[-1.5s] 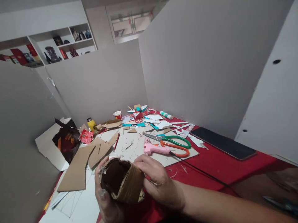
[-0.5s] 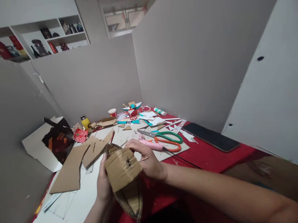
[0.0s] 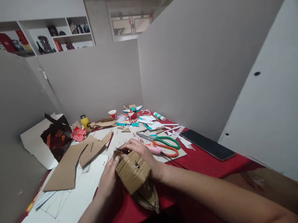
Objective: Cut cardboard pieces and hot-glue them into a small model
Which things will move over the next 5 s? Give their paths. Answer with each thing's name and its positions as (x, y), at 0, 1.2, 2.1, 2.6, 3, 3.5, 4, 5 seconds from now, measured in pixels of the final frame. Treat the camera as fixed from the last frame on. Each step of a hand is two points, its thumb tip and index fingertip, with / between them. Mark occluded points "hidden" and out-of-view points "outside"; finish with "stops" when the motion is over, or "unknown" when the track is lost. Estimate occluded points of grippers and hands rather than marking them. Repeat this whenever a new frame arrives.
cardboard boat model with canopy: (135, 177) (135, 182) (122, 184) (125, 188) (134, 189) (130, 188) hidden (94, 155)
leaf-shaped cardboard piece: (142, 191) (128, 159) (140, 153) (121, 172) (125, 170) (126, 165) (156, 163) (149, 166)
right hand: (123, 155)/(120, 152) (123, 155)/(128, 159) (133, 133)/(134, 135) (123, 166)/(121, 162) (126, 159)/(126, 163) (126, 160)/(125, 165) (150, 149)/(149, 143) (150, 166)/(143, 148)

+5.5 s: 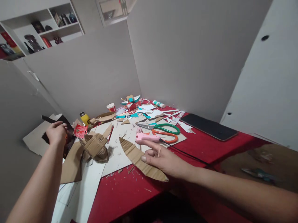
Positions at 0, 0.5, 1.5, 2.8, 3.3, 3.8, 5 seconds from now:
leaf-shaped cardboard piece: (142, 161) (138, 163) (133, 171) (129, 158) (125, 159) (128, 161) (126, 162)
scissors with orange and green handles: (159, 130) (159, 130) (159, 130) (155, 124) (148, 147) (148, 163) (156, 161)
left hand: (62, 118)/(60, 117) (54, 105)/(53, 105) (124, 149)/(127, 150) (119, 147)/(118, 150) (114, 148)/(115, 147) (116, 150)/(116, 148) (111, 149)/(114, 154)
right hand: (139, 158)/(135, 143) (137, 162)/(133, 146) (134, 171)/(125, 146) (152, 130)/(160, 132) (147, 154)/(155, 155) (145, 173)/(151, 170) (157, 166)/(162, 176)

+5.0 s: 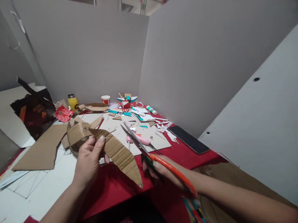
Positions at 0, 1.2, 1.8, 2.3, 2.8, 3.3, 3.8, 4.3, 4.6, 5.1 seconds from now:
leaf-shaped cardboard piece: (119, 155) (114, 150) (112, 149) (112, 149) (117, 156) (122, 161) (125, 169) (128, 166) (109, 136) (100, 132)
scissors with orange and green handles: (153, 159) (155, 172) (155, 174) (155, 175) (152, 175) (151, 175) (149, 177) (152, 170) (160, 159) (155, 170)
left hand: (106, 138)/(106, 144) (111, 142)/(104, 143) (111, 141)/(102, 144) (111, 141)/(101, 146) (115, 144)/(105, 148) (121, 148)/(115, 144) (114, 145)/(112, 144) (115, 146)/(115, 146) (106, 140)/(98, 135) (99, 138)/(90, 132)
right hand: (153, 164)/(151, 175) (150, 184)/(148, 178) (149, 186)/(158, 185) (148, 186)/(160, 187) (144, 186)/(156, 186) (142, 186)/(149, 185) (142, 188)/(150, 185) (144, 176)/(149, 182) (158, 160)/(148, 174) (146, 178)/(150, 182)

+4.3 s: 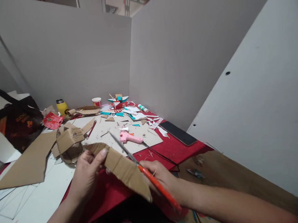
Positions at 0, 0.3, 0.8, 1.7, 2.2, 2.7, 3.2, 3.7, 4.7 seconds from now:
leaf-shaped cardboard piece: (120, 168) (100, 140) (89, 137) (91, 140) (99, 140) (102, 143) (105, 148) (108, 153) (118, 169)
scissors with orange and green handles: (142, 169) (150, 157) (141, 167) (139, 159) (136, 164) (137, 167) (137, 167) (141, 168) (138, 174)
left hand: (106, 150)/(106, 150) (96, 145)/(88, 140) (88, 143)/(78, 138) (95, 142)/(91, 141) (103, 140)/(101, 137) (105, 141)/(103, 136) (104, 139)/(102, 134) (105, 142)/(104, 138) (103, 143)/(101, 134)
right hand: (136, 176)/(142, 181) (148, 158)/(141, 173) (137, 178)/(143, 181) (135, 168)/(139, 171) (131, 174)/(136, 175) (131, 175)/(141, 179) (131, 176)/(138, 176) (136, 178)/(147, 178) (132, 187)/(138, 184)

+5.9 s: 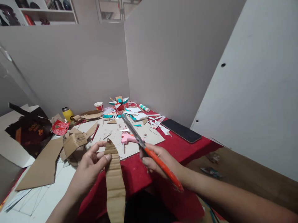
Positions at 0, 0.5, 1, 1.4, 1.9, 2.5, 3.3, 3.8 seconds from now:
leaf-shaped cardboard piece: (115, 183) (108, 173) (95, 148) (89, 144) (90, 146) (90, 146) (91, 146) (94, 144)
scissors with orange and green handles: (147, 151) (140, 140) (139, 143) (144, 156) (142, 159) (143, 160) (144, 160) (151, 134)
left hand: (112, 154)/(111, 145) (111, 149)/(111, 141) (110, 144)/(109, 150) (105, 144)/(101, 154) (104, 146)/(99, 158) (106, 148)/(102, 154) (107, 147)/(102, 157) (108, 146)/(100, 163)
right hand: (139, 160)/(143, 159) (127, 148)/(133, 142) (129, 155)/(134, 150) (141, 169)/(148, 165) (138, 172)/(149, 171) (140, 172)/(150, 169) (139, 172)/(151, 170) (146, 138)/(157, 140)

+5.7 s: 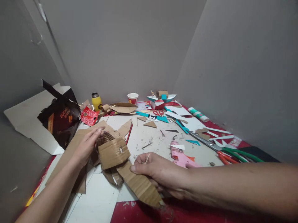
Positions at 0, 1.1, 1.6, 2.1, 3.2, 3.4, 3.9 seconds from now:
cardboard boat model with canopy: hidden (119, 162) (119, 164) (120, 167) (125, 172) stops
leaf-shaped cardboard piece: (136, 179) (122, 171) (125, 175) (121, 178) (124, 173) (126, 173) (125, 178)
right hand: (131, 167)/(137, 169) (118, 138)/(118, 133) (113, 138)/(115, 138) (114, 141)/(116, 142) (120, 150)/(121, 146) (120, 151)/(127, 151) (121, 152)/(125, 149)

